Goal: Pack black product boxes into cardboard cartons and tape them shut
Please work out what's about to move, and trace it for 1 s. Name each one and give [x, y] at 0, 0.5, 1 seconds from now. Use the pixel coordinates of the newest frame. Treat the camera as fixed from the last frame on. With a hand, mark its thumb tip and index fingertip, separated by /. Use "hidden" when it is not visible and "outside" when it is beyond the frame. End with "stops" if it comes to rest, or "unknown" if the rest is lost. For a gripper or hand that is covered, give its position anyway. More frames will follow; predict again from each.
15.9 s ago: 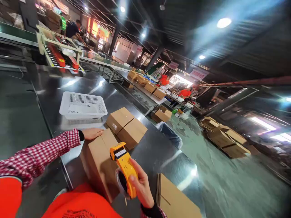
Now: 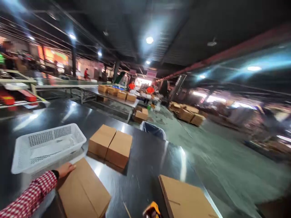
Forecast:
yellow tape dispenser: [152, 211] [127, 181] [96, 199]

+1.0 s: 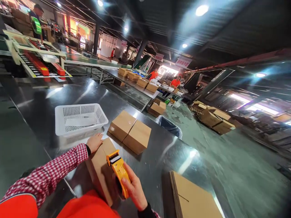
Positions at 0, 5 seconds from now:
yellow tape dispenser: [118, 174] [110, 181]
right hand: [123, 178]/[122, 164] [114, 202]/[112, 181]

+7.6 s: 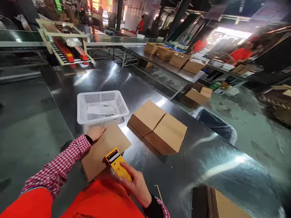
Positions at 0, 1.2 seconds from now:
brown cardboard carton: [104, 153] [98, 139]
yellow tape dispenser: [118, 166] [110, 149]
left hand: [106, 126]/[100, 134] [104, 117]/[99, 123]
right hand: [119, 178]/[119, 164] [109, 160]/[111, 147]

